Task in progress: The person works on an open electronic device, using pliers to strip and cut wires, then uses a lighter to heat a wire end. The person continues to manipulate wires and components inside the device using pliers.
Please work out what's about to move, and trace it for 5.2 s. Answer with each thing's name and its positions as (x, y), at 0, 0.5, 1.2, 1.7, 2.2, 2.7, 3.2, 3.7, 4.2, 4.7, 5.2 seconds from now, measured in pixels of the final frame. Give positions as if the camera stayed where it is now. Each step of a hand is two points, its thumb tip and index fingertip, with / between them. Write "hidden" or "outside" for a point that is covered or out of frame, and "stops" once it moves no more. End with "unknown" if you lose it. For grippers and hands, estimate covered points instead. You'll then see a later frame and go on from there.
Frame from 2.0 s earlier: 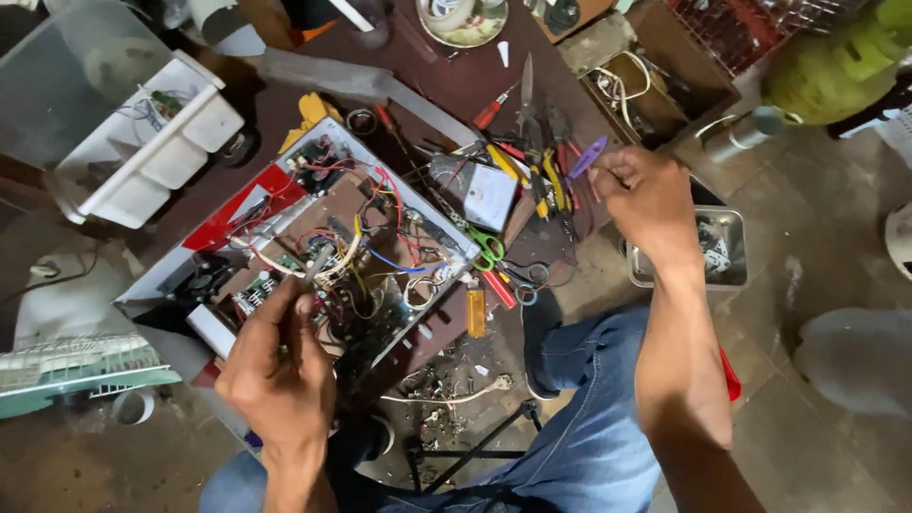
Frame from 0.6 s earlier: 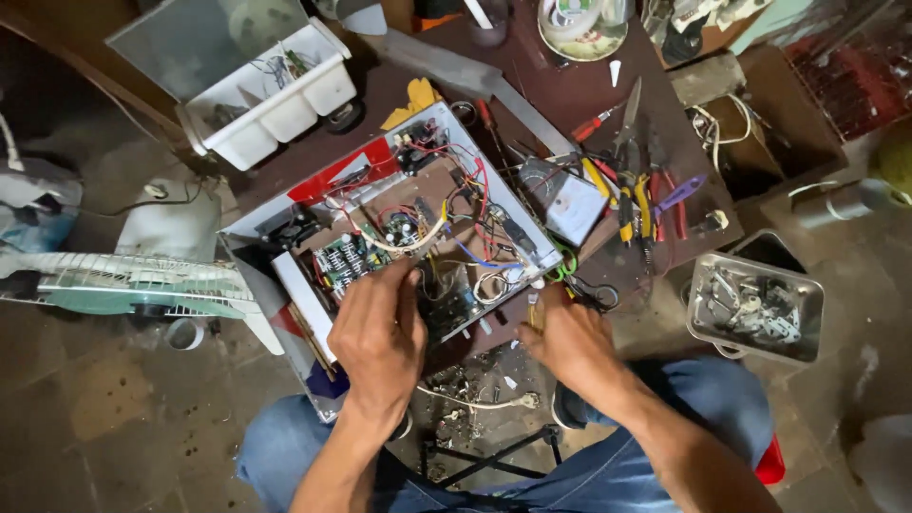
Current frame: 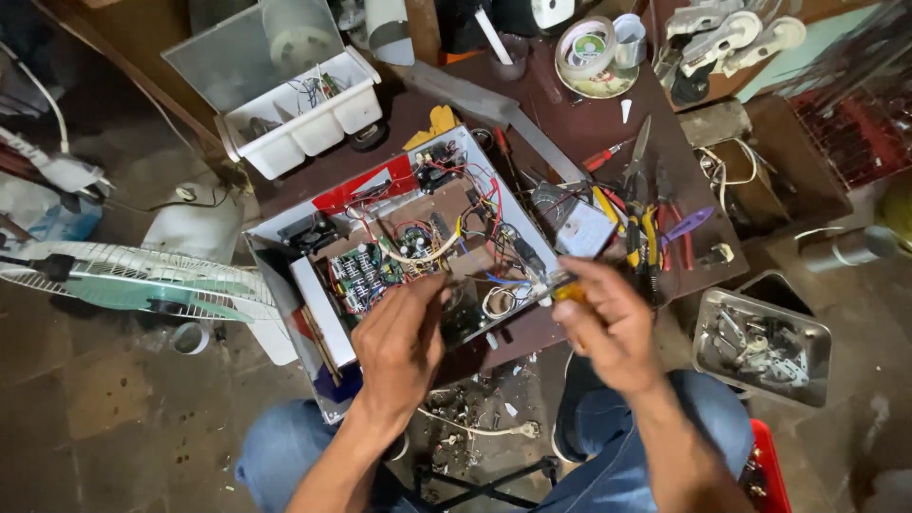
yellow lighter: (569, 301) (544, 317) (540, 317) (539, 317) (534, 319) stops
translucent glue stick: (459, 284) (480, 284) (490, 293) (489, 295) (485, 294) stops
left hand: (439, 296)/(449, 286) (459, 303)/(455, 289) (468, 307)/(469, 296) (468, 308)/(464, 296) (465, 304)/(460, 299) (462, 304)/(454, 308) stops
right hand: (565, 305)/(566, 259) (518, 321)/(516, 287) (510, 322)/(522, 297) (508, 323)/(523, 299) (504, 324)/(519, 300) stops

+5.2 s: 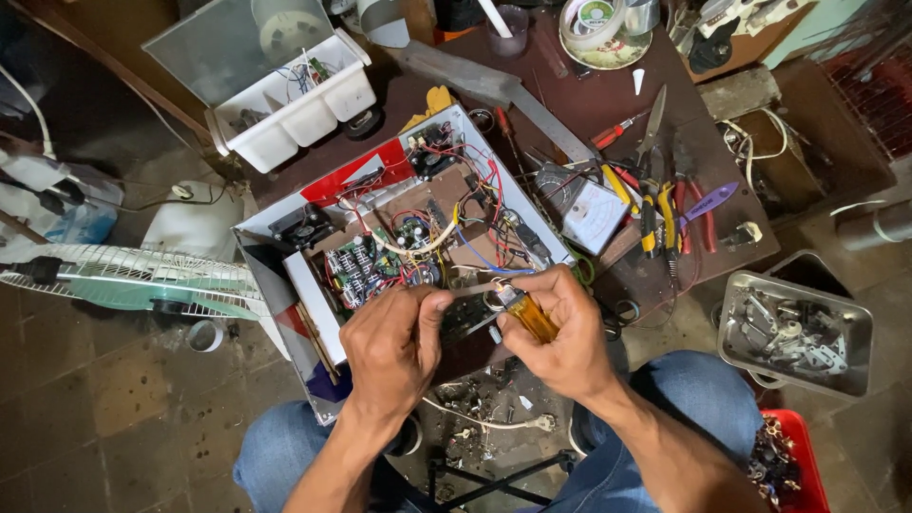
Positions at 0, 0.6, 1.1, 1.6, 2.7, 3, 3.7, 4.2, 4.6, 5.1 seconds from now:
yellow lighter: (527, 313) (527, 314) (526, 315) (526, 315) (554, 342) (518, 338) (530, 301) stops
translucent glue stick: (470, 289) (471, 290) (471, 290) (471, 290) (415, 270) (426, 246) (456, 226) (498, 207) (503, 199) (496, 205)
left hand: (442, 295)/(437, 306) (442, 294)/(433, 311) (446, 295)/(441, 304) (443, 295)/(440, 306) (387, 294)/(380, 276) (403, 276)/(392, 256) (447, 253)/(433, 276) (494, 270)/(483, 290) (473, 248)/(472, 252) (470, 191)/(462, 192)
right hand: (503, 322)/(516, 297) (501, 322)/(515, 296) (506, 326)/(514, 292) (506, 326)/(514, 291) (533, 365)/(526, 329) (521, 352)/(527, 337) (539, 336)/(539, 326) (524, 237)/(491, 225) (516, 223)/(500, 219) (517, 216)/(510, 211)

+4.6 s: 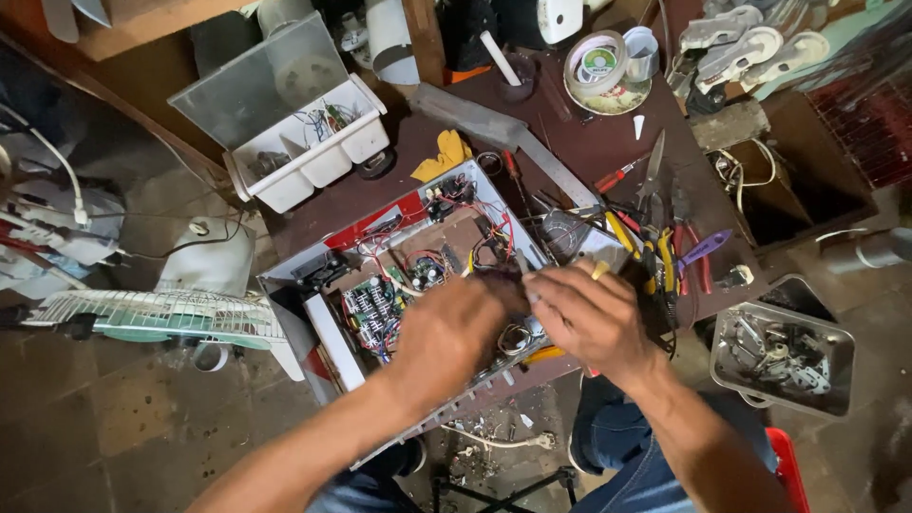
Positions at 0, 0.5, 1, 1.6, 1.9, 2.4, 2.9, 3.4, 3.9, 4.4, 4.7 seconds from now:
translucent glue stick: (524, 266) (516, 266) (510, 261) (512, 259) (510, 258) (505, 256) stops
left hand: (496, 310)/(495, 313) (487, 245)/(479, 243) (497, 249)/(485, 236) (499, 247)/(503, 241) (497, 243)/(501, 237) (495, 245)/(483, 234) (491, 244)/(484, 229) (497, 243)/(479, 226) (494, 241)/(482, 226) (492, 240)/(484, 226) (490, 238)/(487, 232)
right hand: (536, 288)/(522, 285) (535, 277)/(529, 273) (529, 278)/(522, 271) (528, 273)/(524, 268) (524, 270)/(519, 263) (518, 269)/(513, 263) (520, 267)/(518, 268) (514, 258)/(519, 270) (513, 266)/(517, 267) (516, 260)/(516, 264) (518, 258)/(516, 257)

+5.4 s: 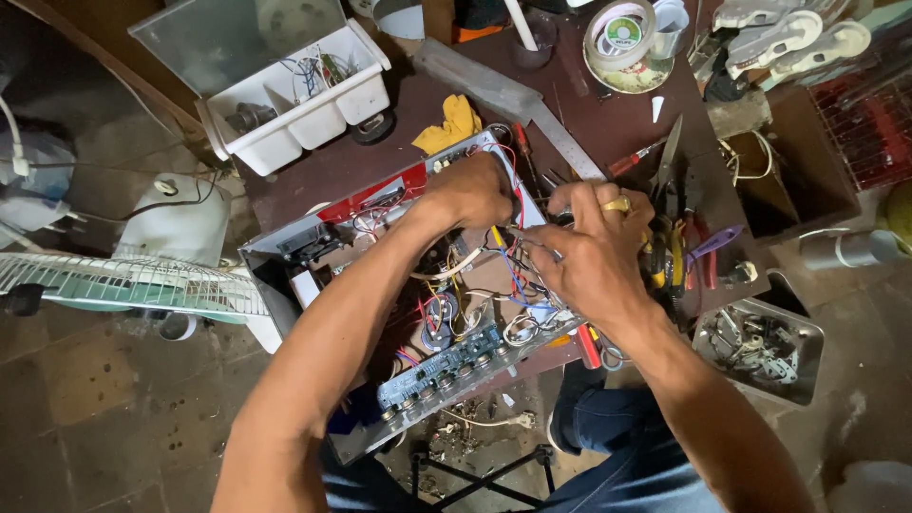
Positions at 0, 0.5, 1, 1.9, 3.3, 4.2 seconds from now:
translucent glue stick: (519, 234) (528, 236) (526, 238) (511, 237) (527, 239) (536, 254)
right hand: (538, 245)/(536, 246) (533, 240)/(537, 242) (535, 250)/(535, 248) (517, 255)/(534, 262) (525, 248)/(542, 253) (538, 263)/(546, 263)

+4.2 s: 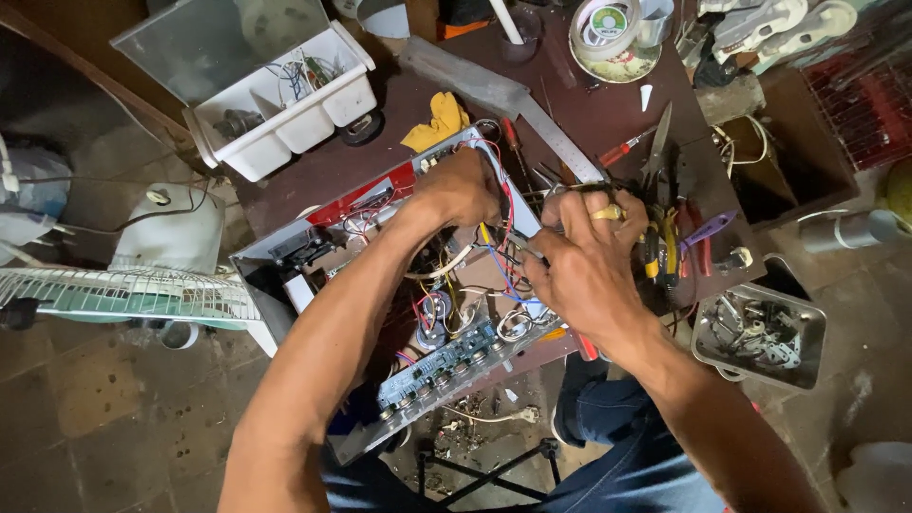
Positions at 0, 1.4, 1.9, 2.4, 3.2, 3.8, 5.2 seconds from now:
translucent glue stick: (527, 248) (741, 184) (784, 183) (789, 182) (775, 178) (781, 178) (761, 178)
left hand: (499, 224)/(481, 204) (500, 220)/(501, 211) (499, 221)/(496, 214) stops
right hand: (529, 257)/(538, 257) (751, 201)/(736, 215) (796, 195)/(764, 218) (797, 197)/(768, 210) (785, 193)/(759, 210) (790, 192)/(763, 209) (770, 191)/(744, 207)

